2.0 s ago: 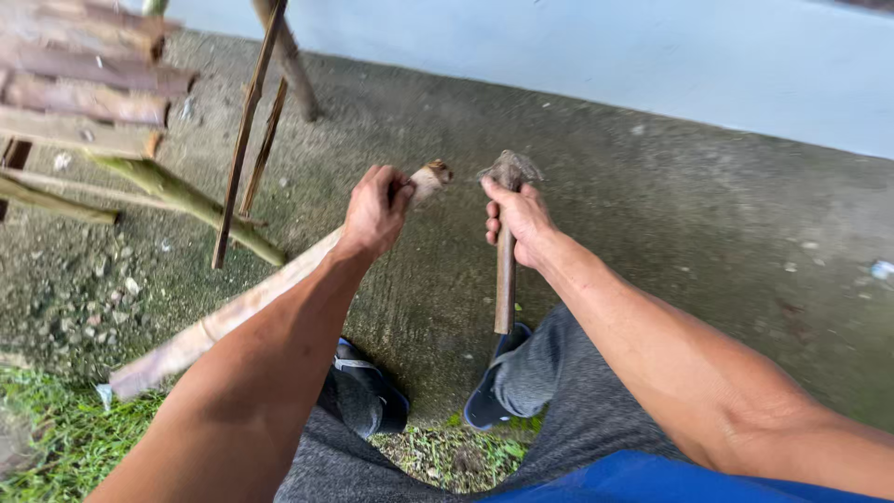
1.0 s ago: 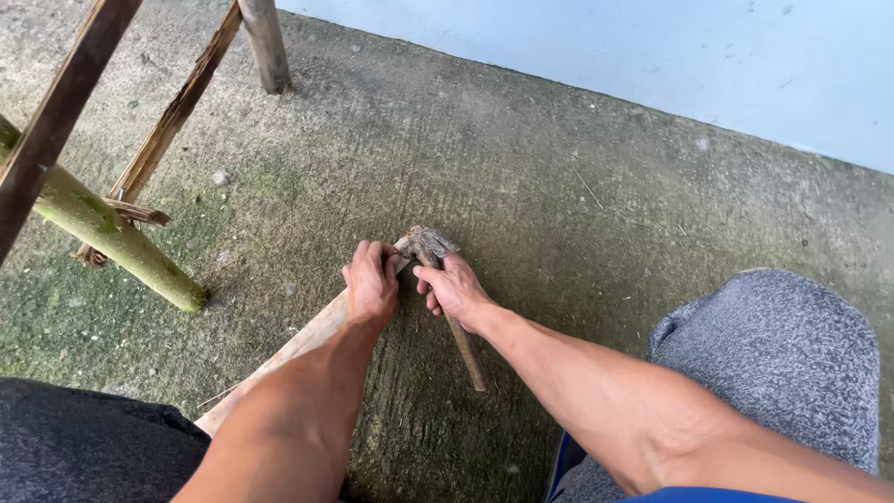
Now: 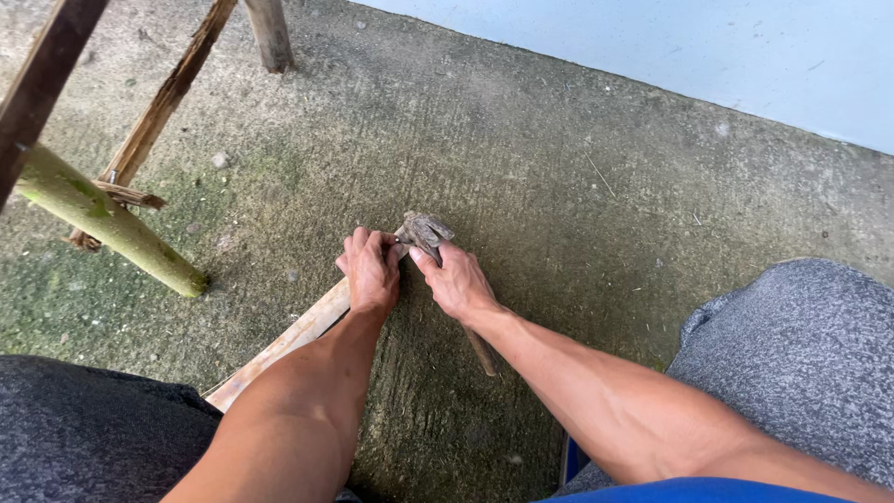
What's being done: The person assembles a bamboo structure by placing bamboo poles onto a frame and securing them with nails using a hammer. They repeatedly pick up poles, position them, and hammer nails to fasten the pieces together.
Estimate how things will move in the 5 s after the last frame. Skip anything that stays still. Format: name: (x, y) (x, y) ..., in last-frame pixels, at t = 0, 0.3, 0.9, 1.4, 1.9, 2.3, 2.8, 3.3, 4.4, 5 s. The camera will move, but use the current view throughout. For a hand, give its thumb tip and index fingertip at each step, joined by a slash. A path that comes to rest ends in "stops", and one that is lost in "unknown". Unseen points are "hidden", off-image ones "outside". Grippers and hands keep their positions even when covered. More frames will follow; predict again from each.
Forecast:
claw hammer: (450, 284) (451, 276) (453, 271) (454, 290) (454, 288) (456, 288) (468, 275) (511, 205) hidden outside
pale bamboo slat with a purple end: (296, 335) (295, 333) (297, 335) (294, 343) (297, 334) (298, 339) (269, 329) outside hidden hidden
left hand: (399, 246)/(394, 242) (395, 246)/(392, 243) (398, 248)/(394, 246) (397, 250)/(395, 245) (403, 248)/(396, 242) (406, 270)/(381, 240) (364, 277)/(357, 254) (290, 264)/(270, 204) unknown
right hand: (416, 250)/(426, 261) (414, 239)/(421, 237) (417, 238)/(413, 228) (418, 245)/(433, 270) (428, 241)/(430, 263) (425, 241)/(435, 269) (439, 222)/(437, 243) (417, 132)/(454, 157) unknown

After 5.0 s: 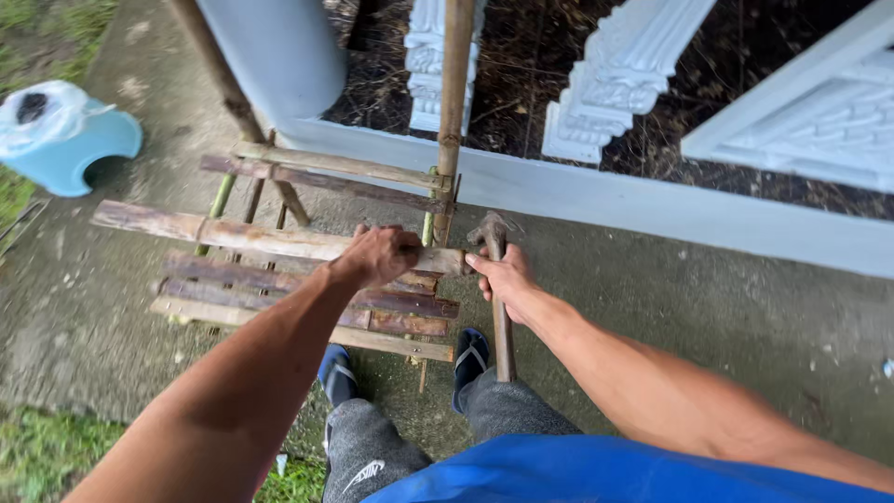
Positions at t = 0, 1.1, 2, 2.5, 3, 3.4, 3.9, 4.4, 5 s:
claw hammer: (499, 286) (466, 300) (464, 299) (459, 293) (453, 268) (457, 275) (460, 291) (447, 290) (459, 293)
pale bamboo slat with a purple end: (284, 242) (306, 229) (297, 233) (300, 229) (299, 229) (296, 227) (302, 230) (286, 237) (302, 226)
left hand: (418, 256)/(414, 265) (426, 251)/(421, 257) (419, 257)/(425, 246) (425, 254)/(435, 241) (424, 250)/(435, 237) (424, 250)/(435, 238) (424, 254)/(434, 249) (420, 252)/(432, 243) (400, 265)/(410, 251)
right hand: (470, 259)/(486, 256) (447, 266)/(456, 278) (443, 271)/(450, 276) (441, 260)/(444, 268) (439, 235)/(442, 247) (443, 242)/(446, 259) (446, 249)/(451, 273) (437, 249)/(441, 276) (445, 254)/(453, 283)

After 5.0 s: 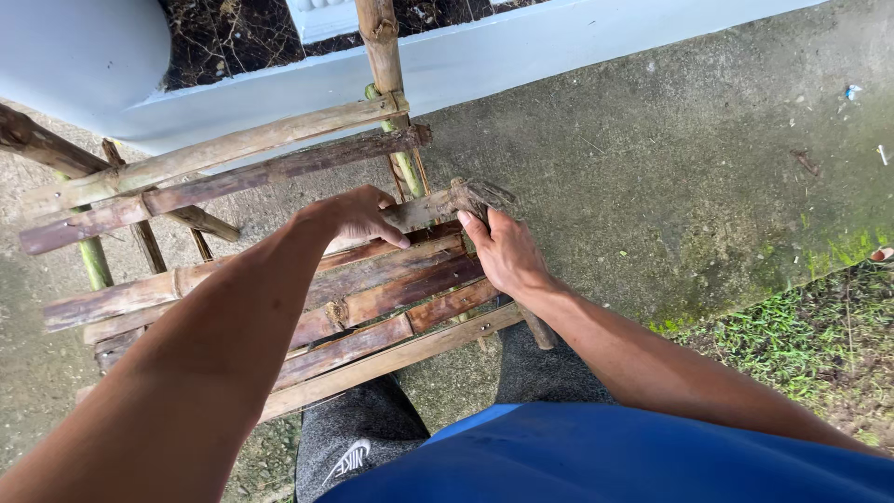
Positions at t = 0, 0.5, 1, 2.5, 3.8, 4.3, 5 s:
claw hammer: (503, 251) (503, 253) (481, 245) (453, 283) (486, 248) (484, 233) (493, 226)
left hand: (405, 248)/(399, 224) (409, 243)/(392, 203) (408, 244)/(400, 218) (297, 272)/(295, 241) (433, 245)/(418, 178) stops
right hand: (464, 214)/(487, 242) (455, 222)/(475, 241) (442, 231)/(441, 215) (412, 265)/(433, 271) (449, 213)/(466, 234) (453, 210)/(453, 206) (455, 213)/(459, 210)

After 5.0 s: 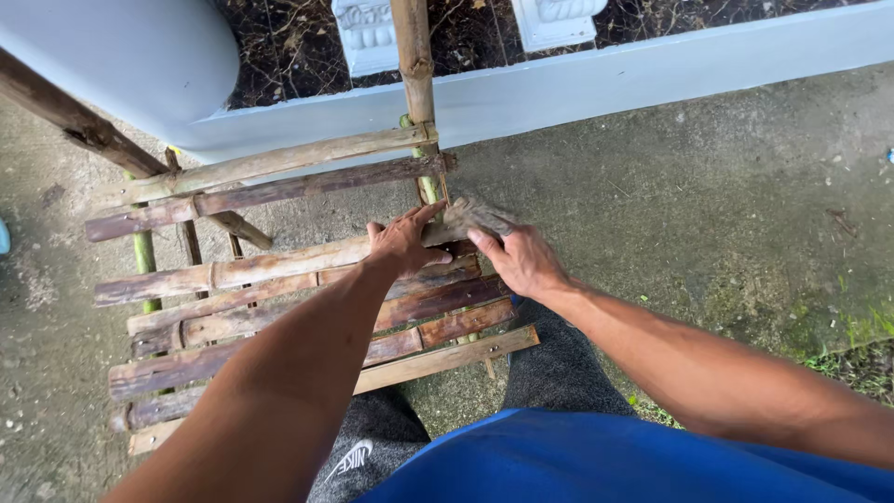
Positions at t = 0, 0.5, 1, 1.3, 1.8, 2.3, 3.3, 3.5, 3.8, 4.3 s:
claw hammer: (508, 249) (511, 248) (523, 256) (541, 273) (544, 280) (545, 279) (525, 275) (522, 273) (507, 259) (506, 258)
left hand: (451, 265)/(441, 203) (453, 267)/(443, 204) (455, 266)/(447, 207) (448, 261)/(441, 229) (452, 261)/(448, 249) (450, 255)/(441, 252) (444, 261)/(442, 247) (441, 264)/(434, 254) stops
right hand: (473, 233)/(477, 232) (471, 234)/(475, 228) (483, 236)/(489, 238) (495, 250)/(511, 261) (496, 257)/(510, 268) (495, 256)/(502, 255) (481, 264)/(484, 261) (479, 261)/(478, 253) (463, 252)/(461, 243) (466, 250)/(468, 248)

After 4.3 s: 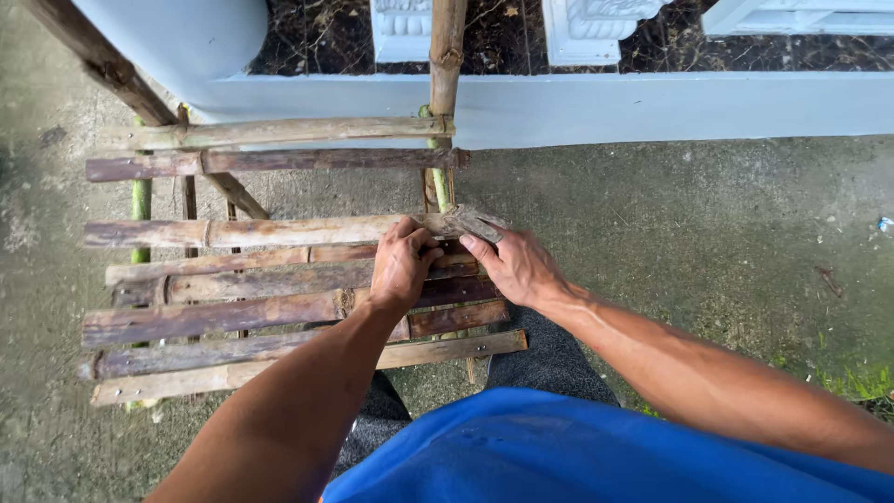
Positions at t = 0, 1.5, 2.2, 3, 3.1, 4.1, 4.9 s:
claw hammer: (503, 254) (525, 273) (515, 267) (516, 268) (515, 267) (489, 261) (509, 247)
left hand: (438, 252)/(431, 247) (446, 244)/(443, 241) (410, 253)/(409, 234) (412, 249)/(406, 237) (413, 250)/(410, 240) (413, 251)/(408, 238) (391, 228)/(393, 205)
right hand: (465, 240)/(467, 240) (477, 248)/(483, 250) (475, 248)/(481, 257) (476, 248)/(481, 255) (476, 248)/(481, 251) (449, 246)/(446, 225) (473, 214)/(473, 211)

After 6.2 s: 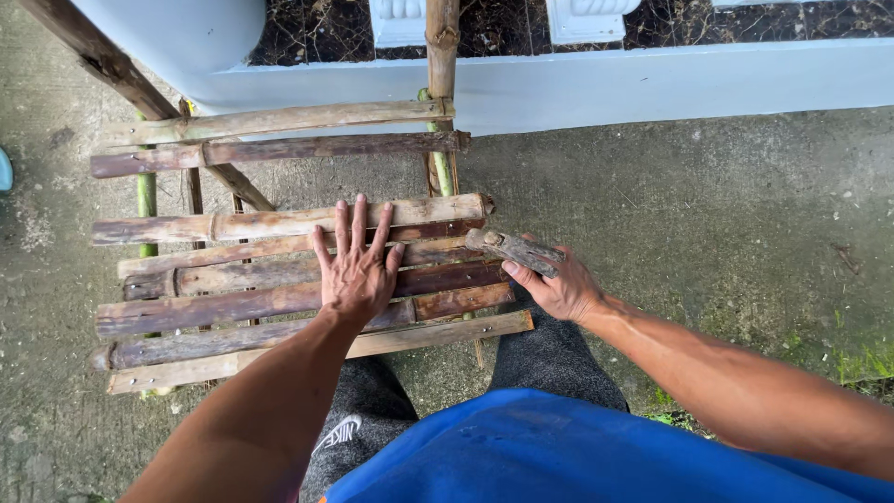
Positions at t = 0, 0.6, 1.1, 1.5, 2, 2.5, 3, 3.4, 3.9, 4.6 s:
claw hammer: (528, 263) (526, 263) (531, 295) (515, 294) (531, 284) (561, 322) (546, 373) (533, 420) (434, 391) outside
right hand: (506, 264)/(503, 250) (497, 260)/(491, 249) (514, 304)/(515, 291) (499, 299)/(492, 287) (505, 287)/(501, 272) (510, 284)/(529, 263) (498, 328)/(512, 333) (466, 365)/(486, 384) (354, 335)/(379, 331) outside

